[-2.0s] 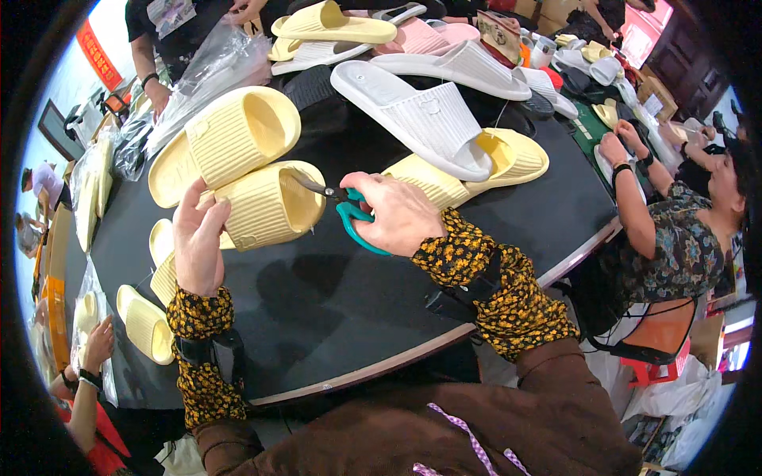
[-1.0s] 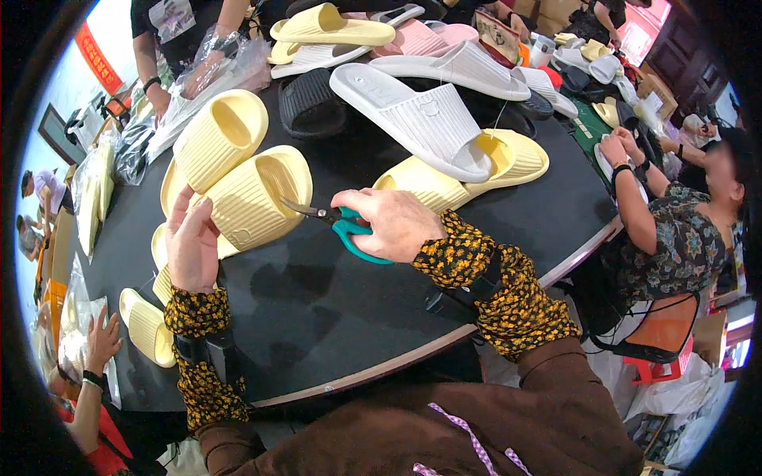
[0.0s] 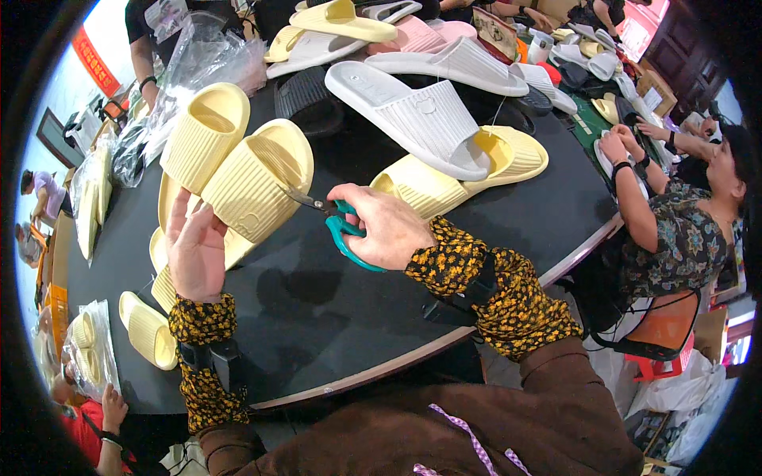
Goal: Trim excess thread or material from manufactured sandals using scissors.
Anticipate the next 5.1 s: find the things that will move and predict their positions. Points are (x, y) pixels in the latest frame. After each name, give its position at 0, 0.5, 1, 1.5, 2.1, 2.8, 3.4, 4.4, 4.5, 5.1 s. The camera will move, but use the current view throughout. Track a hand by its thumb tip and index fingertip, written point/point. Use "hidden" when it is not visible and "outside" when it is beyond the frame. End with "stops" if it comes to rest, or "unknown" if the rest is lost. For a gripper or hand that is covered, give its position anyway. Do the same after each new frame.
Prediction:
teal-handled scissors: (333, 215) (332, 210) (331, 210) (331, 206) (335, 201) (332, 195) (334, 193) (339, 177) stops
large yellow slide sandal: (202, 143) (215, 141) (219, 140) (221, 140) (230, 139) (247, 142) (257, 144) stops
large yellow slide sandal: (252, 188) (266, 191) (268, 192) (270, 193) (281, 194) (287, 207) (288, 212) stops
left hand: (202, 207)/(197, 174) (218, 208)/(207, 174) (220, 209)/(210, 174) (225, 211)/(213, 173) (238, 216)/(222, 176) (250, 226)/(241, 180) (256, 227)/(247, 180) (264, 233)/(253, 180) stops
right hand: (340, 229)/(338, 198) (334, 230)/(336, 197) (330, 230)/(333, 199) (333, 223)/(335, 193) (335, 218)/(340, 187) (337, 211)/(341, 179) (334, 212)/(336, 175) (336, 195)/(344, 157) stops

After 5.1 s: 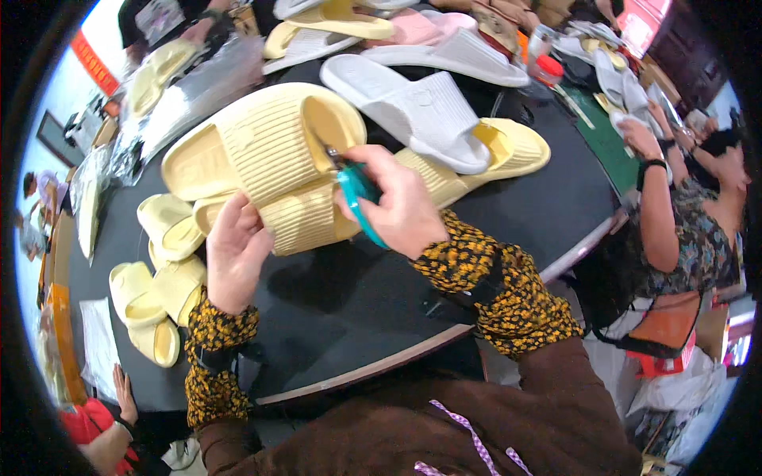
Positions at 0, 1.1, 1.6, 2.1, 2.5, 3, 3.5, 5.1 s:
teal-handled scissors: (346, 176) (361, 174) (359, 173) (357, 173) (358, 169) (355, 171) (358, 179) (369, 176)
large yellow slide sandal: (264, 143) (288, 159) stops
large yellow slide sandal: (292, 217) (303, 244) stops
thin clear plastic tie: hidden hidden hidden (256, 228) (217, 242) (237, 296) (201, 375) hidden
left hand: (269, 233)/(259, 183) (228, 213)/(229, 194) (259, 228)/(234, 214) (257, 230)/(247, 232) (206, 212)/(207, 209) (194, 295)/(192, 295) (165, 374)/(164, 371) unknown
right hand: (345, 190)/(349, 153) (352, 190)/(359, 157) (352, 191)/(357, 156) (350, 190)/(357, 155) (350, 188)/(360, 155) (347, 186)/(354, 156) (347, 188)/(353, 159) (360, 194)/(362, 164)

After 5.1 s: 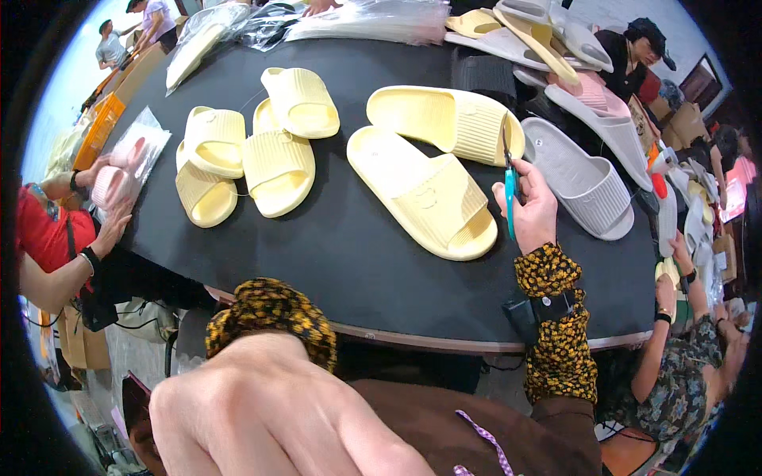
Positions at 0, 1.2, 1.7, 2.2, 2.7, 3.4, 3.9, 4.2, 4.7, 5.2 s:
teal-handled scissors: (510, 178) (505, 180) (492, 170) (501, 171) (522, 173) (540, 167) (559, 173) (541, 176) (531, 185) (525, 187)
large yellow slide sandal: (446, 123) (446, 123) (446, 123) (458, 144) (441, 125) (450, 129) (474, 163) (465, 177) (455, 193) (454, 186)
large yellow slide sandal: (421, 193) (421, 193) (421, 193) (429, 209) (437, 203) (428, 224) (369, 158) (371, 190) (373, 206) (375, 205)
left hand: outside outside (420, 151)/(411, 133) (448, 180)/(453, 162) (451, 191)/(458, 163) (447, 214)/(477, 177) (396, 226)/(418, 211) (377, 233)/(405, 209) (351, 248)/(365, 170) (287, 181)/(273, 131)
right hand: (496, 187)/(508, 167) (490, 184)/(506, 163) (486, 176)/(500, 158) (495, 177)/(507, 158) (508, 179)/(525, 158) (529, 166)/(532, 155) (548, 178)/(550, 162) (532, 185)/(534, 169) (523, 194)/(524, 175) (518, 195)/(527, 172)

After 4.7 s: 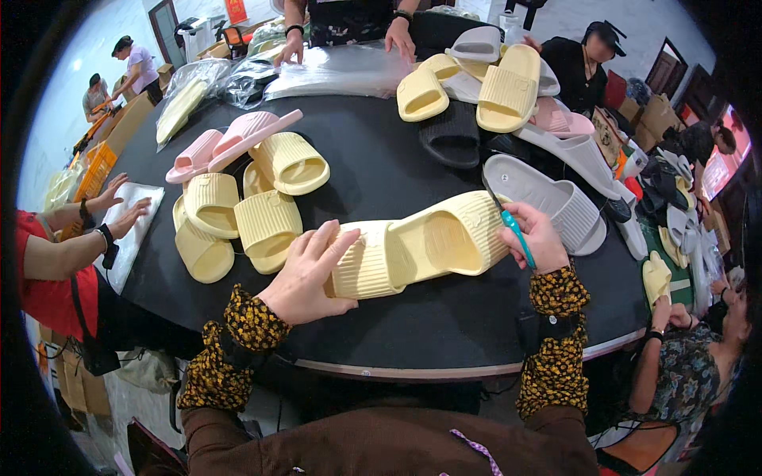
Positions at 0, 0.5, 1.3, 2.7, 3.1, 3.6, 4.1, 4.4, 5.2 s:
teal-handled scissors: (508, 220) (503, 224) (536, 206) (647, 221) (687, 245) (695, 253) (666, 237) (661, 222) (671, 204)
large yellow slide sandal: (438, 238) (438, 231) (457, 228) (584, 244) (631, 258) (645, 263) (611, 252) (600, 236) (627, 186)
large yellow slide sandal: (363, 259) (366, 257) (371, 274) (508, 311) (549, 318) (567, 318) (540, 309) (550, 312) (575, 262)
bunch of small yellow sandals: (246, 205) (246, 205) (292, 204) (459, 223) (534, 215) (574, 176) (557, 180) (610, 265) (610, 265)
left hand: (347, 301)/(353, 229) (281, 243)/(265, 196) (262, 218)/(250, 182) (439, 237)/(419, 185) (531, 221)/(523, 180) (605, 195)/(585, 155) (579, 206)/(576, 199) (525, 266)/(533, 213) (526, 240)/(551, 172)
right hand: (501, 231)/(501, 211) (497, 232)/(503, 208) (525, 216)/(525, 195) (636, 223)/(643, 202) (679, 245)/(682, 226) (686, 252)/(691, 235) (657, 237)/(663, 221) (649, 219)/(656, 202) (661, 189)/(675, 184)

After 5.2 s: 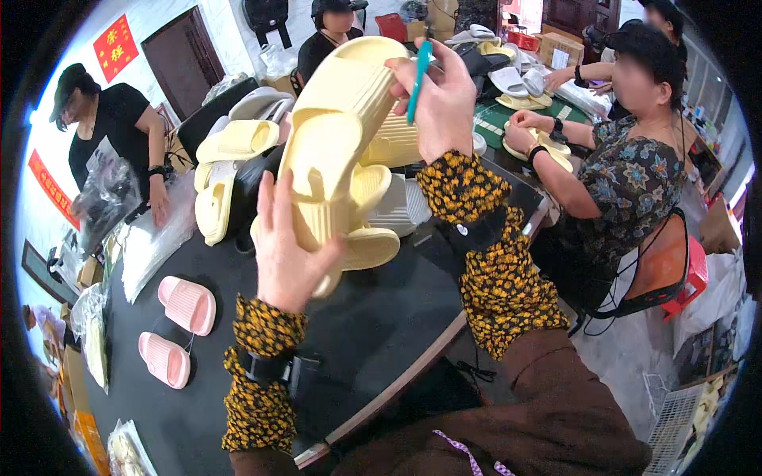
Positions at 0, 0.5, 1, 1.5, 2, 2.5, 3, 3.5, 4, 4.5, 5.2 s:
teal-handled scissors: (421, 65) (434, 101) (382, 154) (381, 170) (394, 167) (406, 162) (377, 167) (298, 188) (290, 263) (295, 260) (297, 271)
large yellow slide sandal: (343, 107) (343, 82) (349, 69) (349, 55) (347, 73) (373, 78) stops
large yellow slide sandal: (312, 226) (303, 149) (319, 113) (323, 110) (374, 101) (420, 100) stops
pair of small pink sandals: (176, 332) (176, 332) (176, 332) (176, 332) (176, 332) (176, 332) (176, 332) (176, 332) (179, 315) (222, 316) (229, 320)
thin clear plastic tie: (167, 313) (167, 313) (167, 313) (167, 313) (167, 313) (167, 313) (167, 313) (183, 320) (200, 326) (277, 317) (230, 313)
left hand: (329, 236)/(284, 171) (308, 138)/(285, 115) (325, 117)/(294, 98) (310, 161)/(297, 141) (387, 161)/(377, 142) (380, 168)/(372, 140) (308, 237)/(300, 214) (210, 304)/(201, 292) (218, 330)/(207, 323) (292, 345)/(295, 329) (229, 319)/(226, 316)
right hand: (390, 68)/(412, 48) (411, 102)/(428, 86) (362, 163)/(374, 132) (363, 187)/(364, 150) (374, 181)/(380, 150) (391, 167)/(395, 147) (360, 172)/(364, 144) (282, 209)/(281, 176) (287, 283)/(275, 256) (290, 278)/(283, 259) (295, 287)/(285, 270)

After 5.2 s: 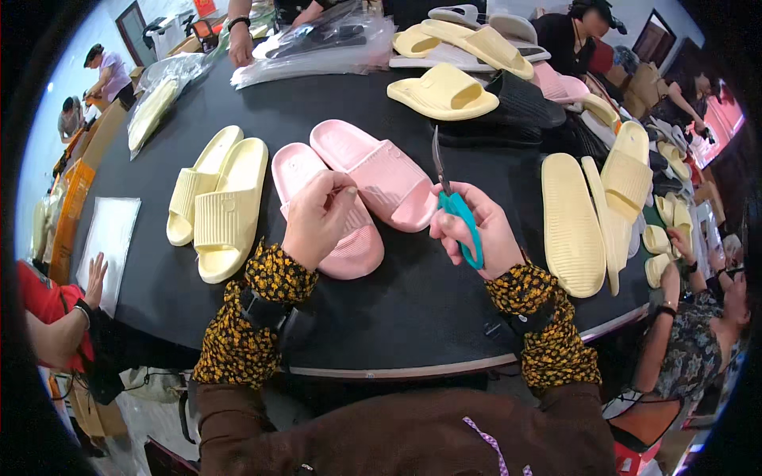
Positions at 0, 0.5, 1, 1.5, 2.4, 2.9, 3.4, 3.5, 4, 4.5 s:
teal-handled scissors: (450, 205) (424, 235) (406, 244) (413, 237) (434, 225) (436, 225) (422, 234) (413, 230) (401, 226) (400, 228)
thin clear plastic tie: (363, 192) (362, 185) (361, 187) (362, 185) (283, 300) hidden hidden hidden hidden hidden
left hand: (350, 191)/(349, 187) (335, 181)/(341, 182) (329, 178)/(336, 182) (330, 179)/(336, 183) (227, 297)/(238, 285) (200, 383)/(203, 382) (157, 353)/(158, 341) (174, 383)/(183, 362) outside outside
right hand: (441, 217)/(437, 193) (424, 246)/(405, 234) (413, 253)/(389, 254) (414, 239)/(399, 249) (436, 230)/(431, 237) (436, 223)/(420, 226) (409, 245)/(401, 241) (408, 243)/(400, 239) (396, 235)/(385, 229) (392, 236)/(381, 231)

